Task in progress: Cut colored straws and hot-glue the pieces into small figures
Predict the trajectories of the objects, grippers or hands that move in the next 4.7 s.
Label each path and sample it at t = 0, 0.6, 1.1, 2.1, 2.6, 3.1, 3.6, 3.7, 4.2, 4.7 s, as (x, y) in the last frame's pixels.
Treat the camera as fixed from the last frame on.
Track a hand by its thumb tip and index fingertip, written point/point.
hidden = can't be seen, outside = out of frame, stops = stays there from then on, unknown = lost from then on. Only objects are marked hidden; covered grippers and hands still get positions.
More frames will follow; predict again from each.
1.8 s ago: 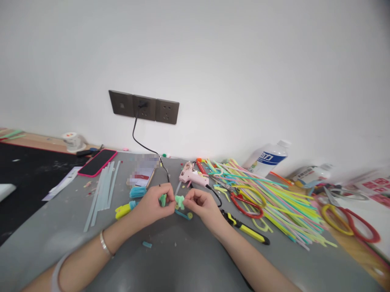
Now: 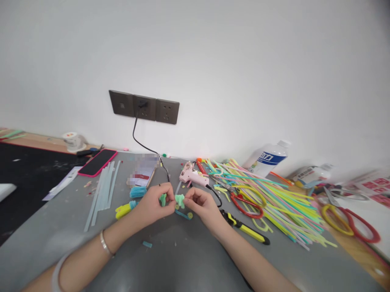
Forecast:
mint green straw figure: (180, 200) (180, 199) (177, 194) (181, 191) (180, 194) (180, 194) (179, 193) (179, 193) (179, 194) (175, 188)
left hand: (172, 202)/(169, 204) (173, 200)/(169, 203) (171, 195)/(168, 198) (173, 188)/(175, 188) (174, 191)/(174, 192) (174, 190)/(173, 193) (174, 189)/(172, 193) (174, 189)/(172, 193) (174, 188)/(172, 192) (172, 183)/(169, 185)
right hand: (181, 199)/(186, 203) (187, 193)/(188, 201) (179, 203)/(182, 201) (183, 197)/(186, 199) (181, 199)/(185, 201) (181, 200)/(184, 202) (181, 200)/(184, 202) (181, 200)/(184, 202) (184, 198)/(184, 200) (203, 182)/(199, 176)

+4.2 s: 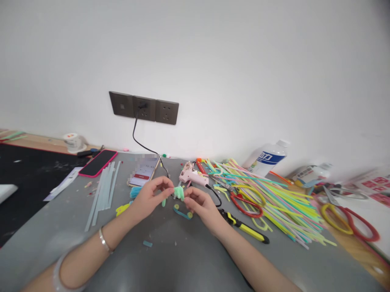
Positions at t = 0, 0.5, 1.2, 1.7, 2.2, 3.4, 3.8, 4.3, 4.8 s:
mint green straw figure: (179, 193) (175, 188) (171, 186) (163, 191) (160, 206) (161, 204) (161, 203) (163, 206) (163, 206)
pink hot glue gun: (193, 176) (192, 174) (208, 162) (223, 180) (209, 196) stops
left hand: (174, 187)/(172, 191) (171, 183)/(168, 185) (164, 179)/(164, 181) (160, 182)/(157, 187) (156, 192)/(156, 197) (158, 190)/(155, 196) (158, 190)/(156, 195) (160, 194)/(158, 197) (161, 193)/(159, 196)
right hand: (183, 197)/(184, 199) (203, 182)/(198, 176) (212, 171)/(208, 169) (228, 198)/(218, 207) (217, 216)/(213, 226) (215, 219)/(198, 220) (214, 217)/(201, 219) stops

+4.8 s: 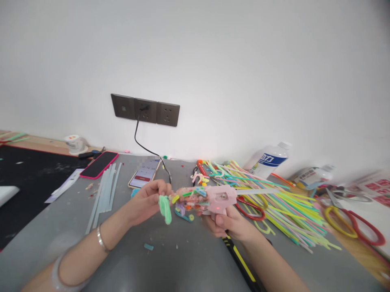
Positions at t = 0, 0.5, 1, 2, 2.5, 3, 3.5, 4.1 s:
mint green straw figure: (165, 208) (165, 206) (166, 203) (162, 190) (163, 191) (163, 191) (162, 192) (163, 195)
pink hot glue gun: (212, 200) (225, 192) (214, 200) (219, 171) (201, 174) (199, 176) (194, 176) (194, 175)
left hand: (163, 196)/(160, 199) (162, 194)/(161, 196) (161, 190)/(161, 195) (157, 180)/(155, 185) (157, 181)/(155, 186) (157, 182)/(155, 187) stops
right hand: (216, 219)/(204, 222) (230, 213)/(220, 222) (220, 220)/(209, 222) (216, 177)/(218, 173) (205, 183)/(205, 174) (207, 184)/(203, 176) (207, 181)/(201, 175) (185, 189)/(185, 190)

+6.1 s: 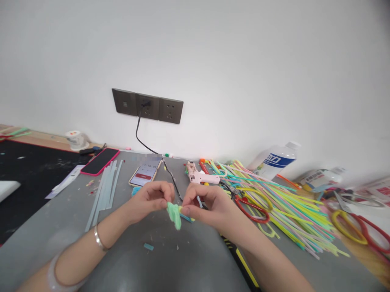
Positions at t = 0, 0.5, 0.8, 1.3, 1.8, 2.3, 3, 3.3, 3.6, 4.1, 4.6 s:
mint green straw figure: (174, 215) (175, 212) (175, 207) (174, 184) (178, 191) (179, 193) (179, 195) (179, 195) (179, 195) (179, 195) (171, 197)
small yellow wheel piece: (180, 208) (181, 206) (179, 202) (178, 179) (182, 186) hidden hidden hidden hidden hidden hidden
left hand: (169, 203)/(165, 206) (170, 201)/(166, 204) (168, 197)/(166, 199) (170, 179)/(167, 182) (175, 185)/(171, 187) (176, 186)/(172, 190) (177, 187)/(172, 191) (177, 187)/(173, 191) (176, 188)/(172, 192) (177, 187)/(172, 191) (169, 189)/(165, 192)
right hand: (176, 209)/(184, 213) (176, 206)/(184, 211) (186, 195)/(186, 198) (191, 183)/(188, 176) (187, 185)/(185, 188) (187, 187)/(186, 191) (186, 190)/(186, 194) (186, 190)/(186, 194) (186, 190)/(186, 195) (187, 189)/(187, 193) (195, 176)/(195, 180)

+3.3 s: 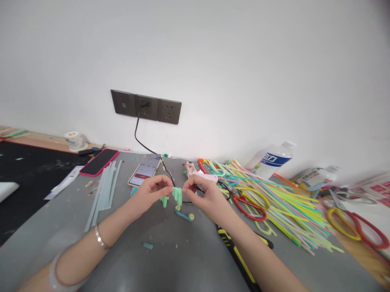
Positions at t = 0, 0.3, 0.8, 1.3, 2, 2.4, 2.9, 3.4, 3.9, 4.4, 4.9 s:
mint green straw figure: (178, 195) (178, 195) (178, 195) (170, 196) (160, 191) (156, 189) (157, 188) (157, 188) (156, 188) hidden hidden
pink hot glue gun: (193, 172) (193, 172) (193, 172) (193, 172) (193, 172) (199, 173) (213, 154) (189, 176) stops
left hand: (176, 187)/(172, 191) (175, 187)/(171, 191) (176, 186)/(171, 191) (168, 188)/(164, 192) (163, 187)/(161, 192) (167, 186)/(163, 189) (167, 185)/(165, 189) (168, 185)/(166, 190) (167, 185)/(166, 189) (175, 213)/(181, 212) (175, 215)/(178, 216)
right hand: (185, 189)/(185, 194) (185, 190)/(185, 194) (186, 188)/(186, 192) (194, 175)/(193, 180) (211, 170)/(209, 171) (206, 177)/(199, 167) (215, 166)/(209, 166) (195, 182)/(189, 170) (201, 183)/(194, 166) (202, 177)/(200, 165) (226, 167)/(221, 165)

